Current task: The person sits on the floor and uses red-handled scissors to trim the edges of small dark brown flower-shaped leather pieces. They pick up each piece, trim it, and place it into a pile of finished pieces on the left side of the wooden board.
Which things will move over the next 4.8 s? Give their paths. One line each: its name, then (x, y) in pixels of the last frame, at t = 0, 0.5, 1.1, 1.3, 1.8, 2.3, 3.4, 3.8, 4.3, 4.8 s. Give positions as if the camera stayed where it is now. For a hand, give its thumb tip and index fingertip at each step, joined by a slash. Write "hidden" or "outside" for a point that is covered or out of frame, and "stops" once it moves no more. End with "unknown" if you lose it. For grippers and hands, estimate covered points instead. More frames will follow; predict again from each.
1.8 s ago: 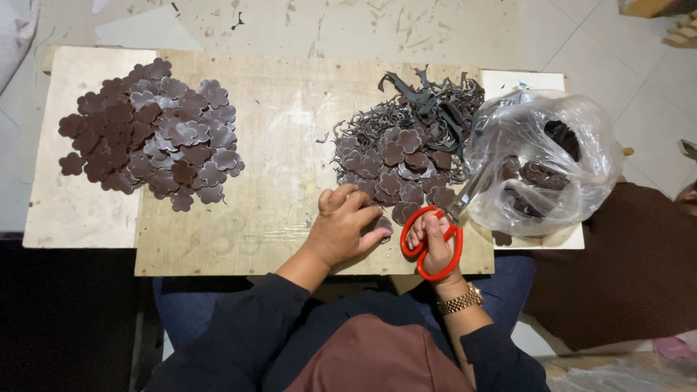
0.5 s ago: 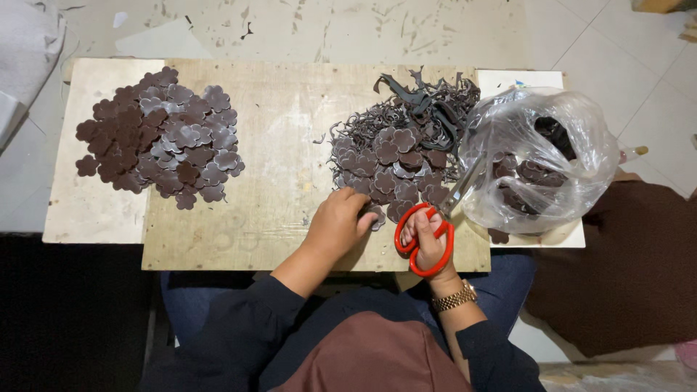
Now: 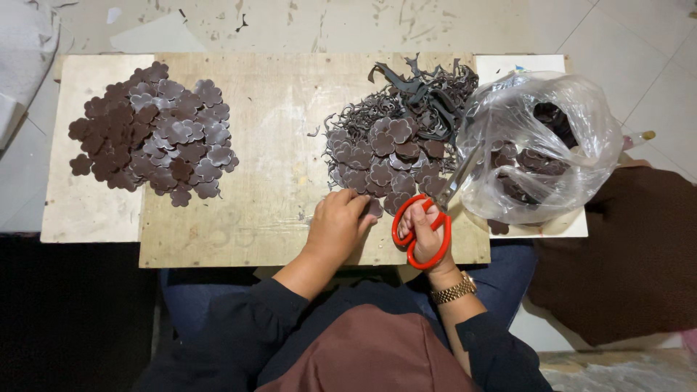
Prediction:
red-handled scissors: (442, 203) (442, 201) (442, 199) (451, 202) (439, 190) (407, 214) (390, 225) (382, 229) stops
dark brown leather flower piece: (371, 209) (374, 201) (385, 219) (385, 220) (370, 185) (351, 162) (343, 171) (344, 175) (348, 177) (351, 177)
left hand: (374, 221)/(367, 199) (365, 202)/(367, 191) (362, 221)/(366, 217) (361, 222)/(364, 216) (370, 194)/(373, 188) (351, 168)/(354, 166) (346, 177)/(342, 173) (350, 179)/(339, 180) (354, 184)/(348, 190) (358, 182)/(350, 193)
right hand: (418, 207)/(412, 217) (412, 205)/(409, 216) (406, 210)/(402, 218) (413, 224)/(410, 228) (390, 211)/(407, 202) (371, 250)/(379, 211) (386, 265)/(359, 229) (372, 265)/(355, 232) (376, 253)/(359, 241) (382, 246)/(356, 237)

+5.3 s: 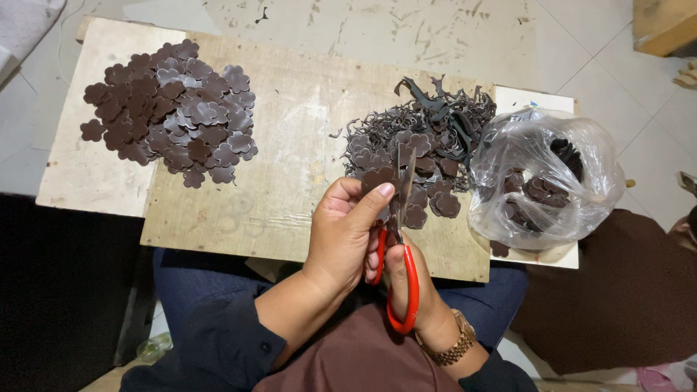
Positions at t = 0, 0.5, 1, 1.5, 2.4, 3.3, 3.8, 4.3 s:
dark brown leather flower piece: (379, 183) (374, 181) (368, 179) (364, 178) (368, 183) (368, 184) (373, 191) (377, 198)
left hand: (383, 184)/(375, 196) (377, 188)/(369, 189) (372, 187)/(365, 186) (367, 186)/(359, 183) (367, 194)/(362, 179) (367, 195)/(360, 181) (372, 201)/(365, 185) (376, 204)/(367, 203)
right hand: (400, 253)/(369, 249) (397, 250)/(375, 257) (395, 251)/(379, 263) (394, 256)/(380, 267) (391, 260)/(371, 266) (390, 259)/(375, 266) (393, 258)/(372, 264) (399, 263)/(366, 264)

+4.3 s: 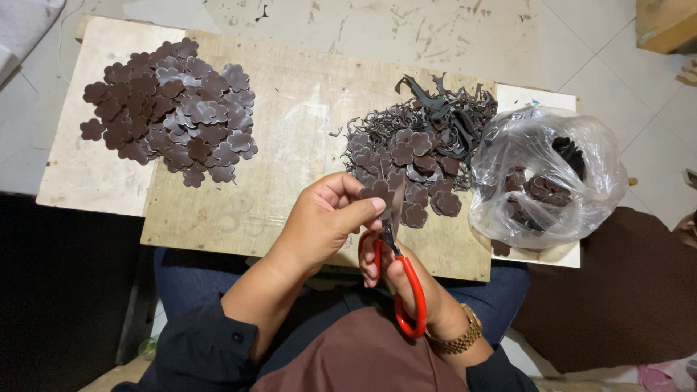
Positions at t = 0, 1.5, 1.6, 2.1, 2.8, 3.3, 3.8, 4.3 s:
dark brown leather flower piece: (377, 197) (378, 205) (378, 205) (376, 209) (384, 217) (372, 214) (369, 217) (383, 214)
left hand: (376, 203)/(367, 201) (379, 209)/(377, 206) (379, 210)/(376, 206) (376, 212)/(374, 210) (381, 218)/(378, 223) (373, 210)/(375, 209) (373, 214)/(372, 215) (384, 209)/(384, 210)
right hand: (399, 262)/(366, 263) (400, 268)/(366, 250) (401, 268)/(365, 258) (400, 265)/(361, 257) (411, 270)/(366, 259) (403, 263)/(377, 271) (399, 268)/(376, 274) (399, 260)/(374, 261)

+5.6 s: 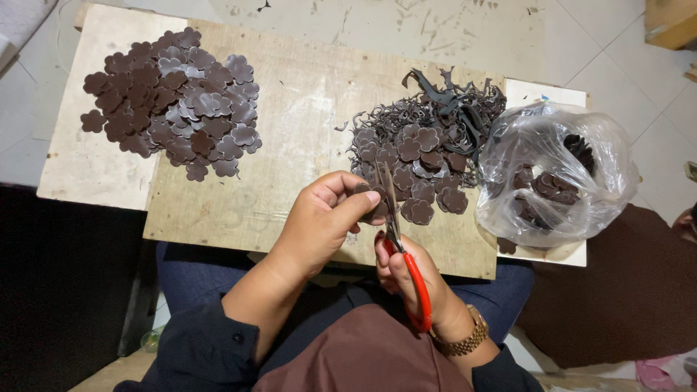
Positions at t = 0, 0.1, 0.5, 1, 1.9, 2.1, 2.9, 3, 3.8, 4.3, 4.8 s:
dark brown leather flower piece: (371, 203) (369, 201) (364, 198) (363, 201) (361, 204) (361, 203) (355, 194) stops
left hand: (370, 196)/(374, 197) (369, 194)/(372, 196) (364, 190)/(366, 192) (368, 196)/(367, 197) (368, 201)/(367, 202) (367, 200)/(366, 201) (361, 194)/(361, 189) (361, 195)/(359, 187) (366, 206)/(360, 188) (364, 205)/(357, 188) (359, 199)/(352, 184)

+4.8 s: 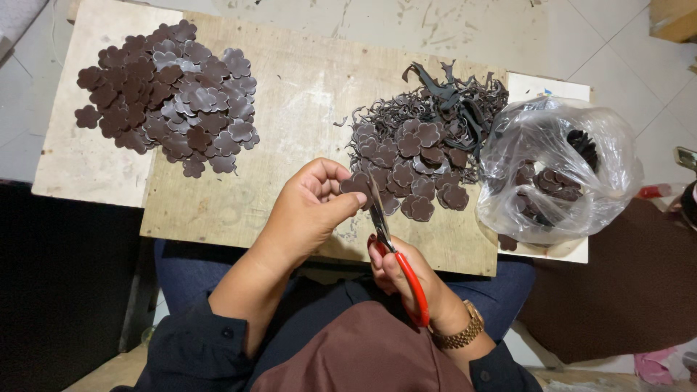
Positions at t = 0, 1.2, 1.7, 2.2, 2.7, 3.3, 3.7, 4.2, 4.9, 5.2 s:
dark brown leather flower piece: (356, 189) (368, 197) (370, 203) (376, 202) (376, 203) (377, 209) (377, 207) (381, 205) (370, 202) (365, 201)
left hand: (360, 196)/(353, 180) (368, 201)/(364, 193) (370, 206)/(367, 201) (376, 205)/(374, 202) (374, 202)/(372, 202) (374, 205)/(369, 203) (375, 204)/(370, 202) (379, 201)/(375, 201) (367, 195)/(365, 194) (363, 194)/(363, 190)
right hand: (390, 256)/(381, 269) (393, 260)/(370, 263) (395, 260)/(360, 253) (398, 252)/(363, 258) (396, 254)/(363, 258) (395, 255)/(361, 256) (396, 251)/(372, 256) (394, 247)/(374, 253) (391, 251)/(379, 261) (389, 252)/(378, 263)

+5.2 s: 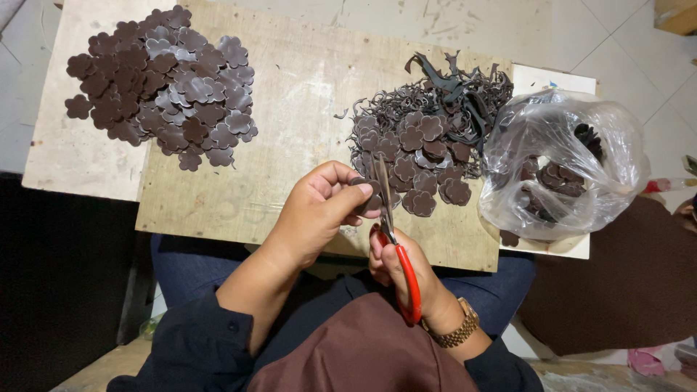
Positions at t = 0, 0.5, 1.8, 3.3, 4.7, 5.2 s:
dark brown leather flower piece: (366, 195) (359, 190) (361, 189) (351, 181) (361, 179) (360, 185)
left hand: (364, 188)/(364, 184) (360, 185)/(358, 182) (368, 191)/(365, 189) (359, 190)/(355, 178) (360, 185)/(361, 187) (362, 192)/(360, 198)
right hand: (390, 247)/(379, 258) (386, 249)/(379, 263) (386, 249)/(363, 254) (385, 250)/(373, 262) stops

